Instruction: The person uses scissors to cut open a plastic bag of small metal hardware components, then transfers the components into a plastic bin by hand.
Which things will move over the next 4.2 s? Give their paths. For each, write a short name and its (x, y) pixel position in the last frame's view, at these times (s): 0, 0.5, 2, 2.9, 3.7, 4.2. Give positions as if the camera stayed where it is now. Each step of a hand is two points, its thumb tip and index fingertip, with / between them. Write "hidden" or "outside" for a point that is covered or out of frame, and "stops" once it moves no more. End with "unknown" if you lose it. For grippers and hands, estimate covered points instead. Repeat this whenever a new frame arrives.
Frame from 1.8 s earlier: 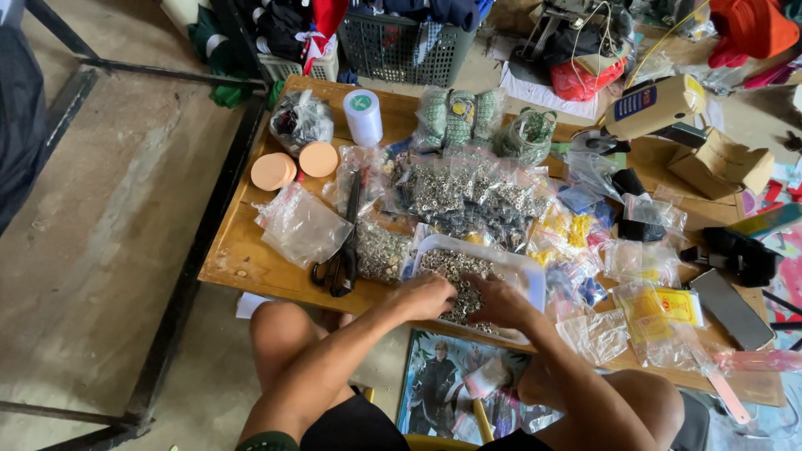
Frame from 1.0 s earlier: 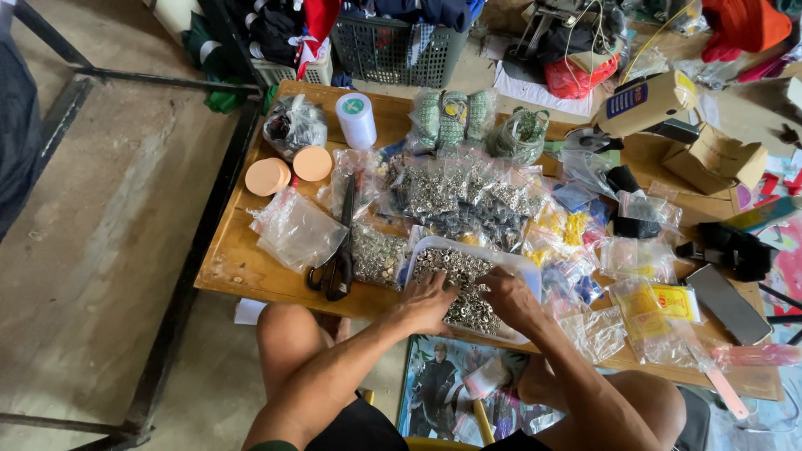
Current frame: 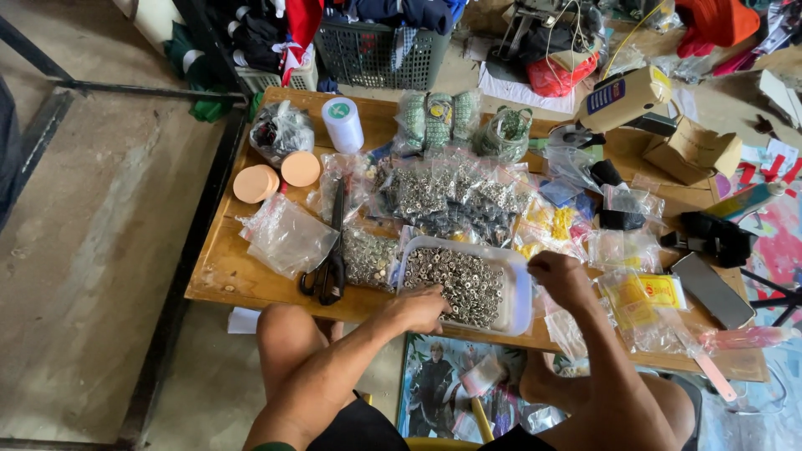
clear zip bag with yellow pieces: (633, 304) (633, 304) (633, 304) (633, 304) (610, 298) (569, 328)
right hand: (528, 271)/(527, 265) (516, 303)/(519, 296) (575, 258)/(575, 247) (534, 312)/(548, 281) (538, 267)/(568, 261) (602, 288)/(610, 280)

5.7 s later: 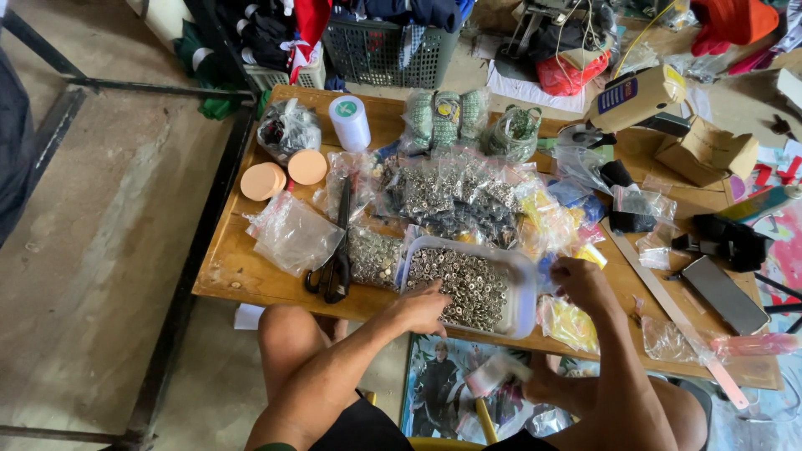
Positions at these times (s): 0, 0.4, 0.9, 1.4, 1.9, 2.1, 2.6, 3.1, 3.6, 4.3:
small clear zip bag for metal parts: hidden hidden hidden hidden hidden hidden hidden (550, 260) (488, 284) (479, 282)
small clear bag with dark green pieces: hidden (555, 256) (494, 259) (480, 260) (497, 259) (542, 249) hidden hidden hidden hidden
yellow packet with red print: (589, 257) (585, 275) stops
left hand: (445, 336)/(447, 306) (461, 308)/(460, 291) (478, 268)/(475, 247) (477, 259)/(484, 259) (472, 261)/(467, 253) (465, 266)/(465, 267) (463, 272)/(464, 273) (465, 269)/(465, 270) (481, 279)/(481, 282) (475, 259)/(482, 260)
right hand: (555, 277)/(552, 267) (569, 245)/(573, 244) (504, 251)/(505, 250) (486, 265)/(487, 250) (518, 252)/(515, 240) (566, 232)/(561, 225) (542, 269)/(544, 267) (562, 253)/(560, 253) (495, 280)/(489, 279) (486, 264)/(485, 265)

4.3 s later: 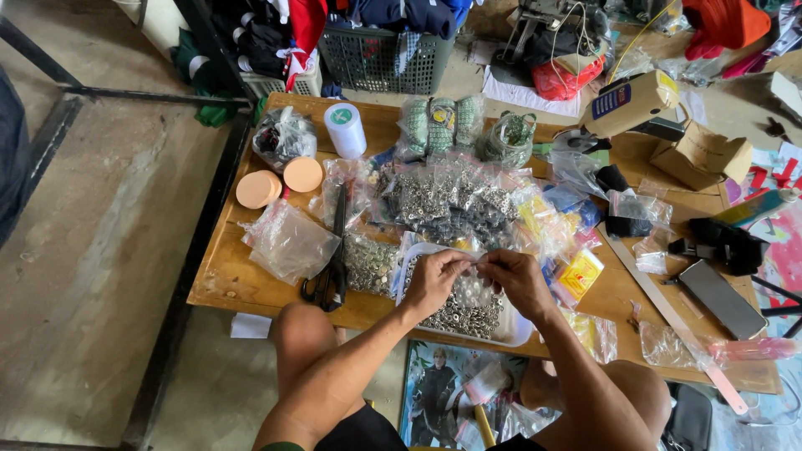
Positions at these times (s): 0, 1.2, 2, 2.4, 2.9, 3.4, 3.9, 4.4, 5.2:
small clear zip bag for metal parts: (472, 286) (464, 284) (465, 284) (463, 270) (459, 280) (458, 273) (454, 268) (449, 269) (455, 280)
left hand: (468, 263)/(475, 264) (470, 294)/(450, 282) (480, 320)/(472, 281) (479, 297)/(466, 263) (474, 293)/(468, 277) (473, 285)/(468, 277) (472, 276)/(467, 273) (461, 278)/(454, 263) (470, 294)/(466, 273)
right hand: (479, 268)/(478, 269) (467, 298)/(460, 289) (468, 292)/(465, 289) (463, 284)/(462, 282) (461, 282)/(458, 276) (460, 282)/(457, 274) (461, 269)/(459, 266) (461, 301)/(465, 278) (485, 283)/(483, 268)

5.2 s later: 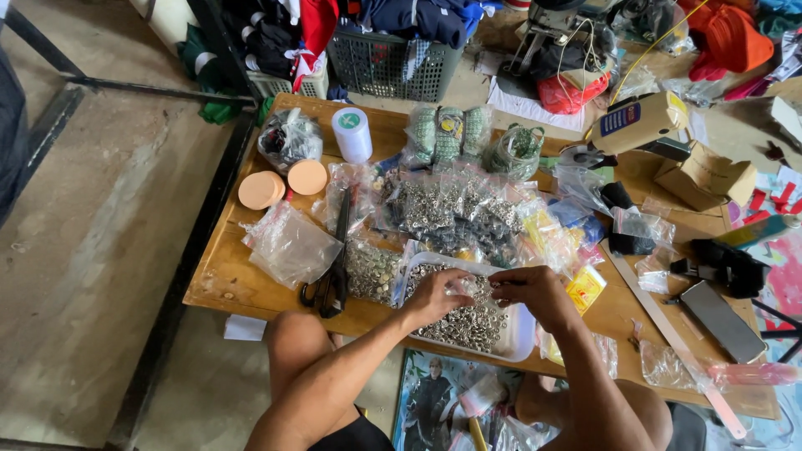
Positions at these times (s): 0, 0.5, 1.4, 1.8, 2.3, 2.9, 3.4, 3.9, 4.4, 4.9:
small clear zip bag for metal parts: (462, 288) (466, 295) (469, 292) (467, 289) (468, 293) (468, 292) (458, 276) (451, 269) (467, 287) (469, 293)
left hand: (477, 303)/(473, 282) (484, 315)/(478, 285) (488, 312)/(484, 289) (480, 309)/(479, 284) (481, 314)/(483, 292) (481, 313)/(480, 291) (472, 292)/(470, 274) (465, 285)/(466, 262) (482, 307)/(482, 286) (481, 314)/(484, 294)
right hand: (494, 293)/(491, 278) (484, 295)/(476, 285) (482, 281)/(479, 274) (488, 287)/(479, 280) (484, 287)/(477, 285) (480, 287)/(473, 278) (493, 277)/(491, 272) (472, 301)/(468, 296) (491, 290)/(482, 282) (484, 295)/(479, 287)

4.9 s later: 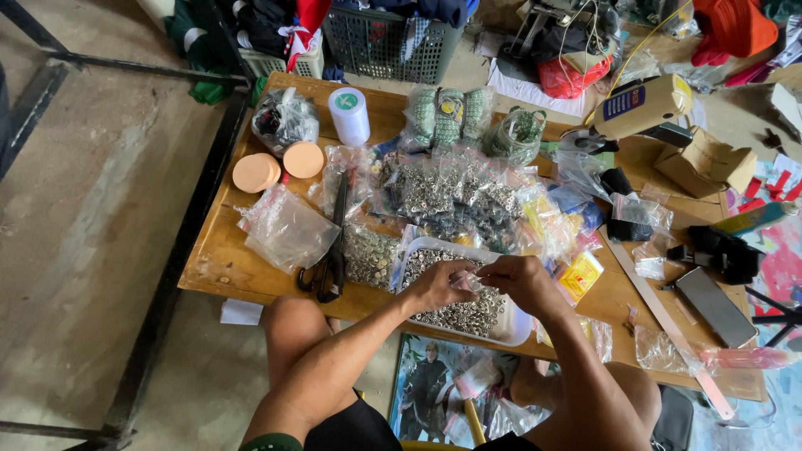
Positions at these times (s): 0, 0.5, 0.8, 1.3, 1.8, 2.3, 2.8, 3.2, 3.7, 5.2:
small clear zip bag for metal parts: (466, 282) (467, 284) (465, 283) (465, 281) (465, 283) (465, 283) (464, 281) (450, 258) (452, 262) (466, 275)
left hand: (478, 303)/(481, 283) (477, 303)/(482, 282) (476, 303)/(481, 283) (475, 302)/(480, 281) (477, 301)/(481, 280) (478, 303)/(479, 282) (475, 300)/(477, 282) (466, 272)/(467, 250) (469, 277)/(467, 256) (477, 294)/(478, 275)
right hand: (481, 284)/(477, 275) (481, 282)/(475, 272) (481, 279)/(473, 269) (480, 279)/(475, 272) (488, 277)/(478, 269) (488, 280)/(480, 275) (478, 273)/(473, 267) (456, 305)/(456, 292) (483, 291)/(478, 285) (483, 272)/(478, 264)

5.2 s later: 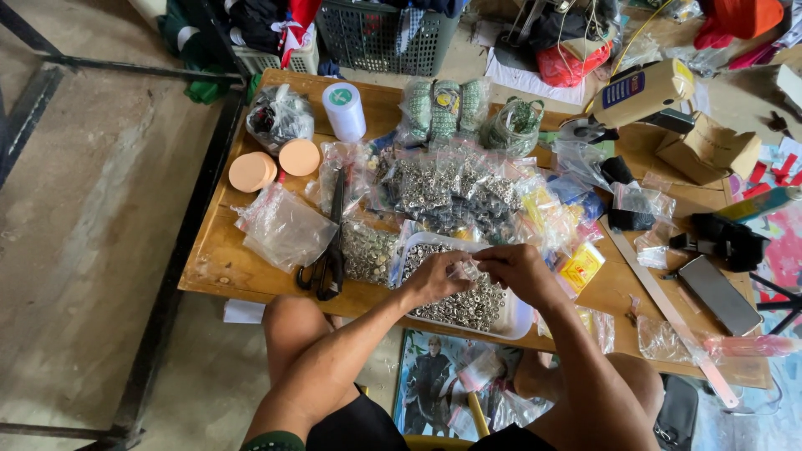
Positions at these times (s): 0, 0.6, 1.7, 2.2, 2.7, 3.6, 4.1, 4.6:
small clear zip bag for metal parts: (465, 269) (465, 274) (464, 264) (466, 264) (459, 270) (440, 229) (452, 167) (456, 165)
left hand: (476, 289)/(477, 269) (475, 289)/(477, 271) (480, 281)/(466, 267) (466, 269)/(467, 269) (459, 261)/(456, 264) (439, 227)/(440, 231) (447, 167)/(437, 159) (456, 204)/(458, 199)
right hand: (481, 267)/(476, 258) (478, 260)/(471, 257) (467, 277)/(472, 271) (469, 268)/(469, 251) (470, 271)/(471, 265) (472, 257)/(472, 253) (482, 254)/(479, 250) (502, 243)/(497, 242)

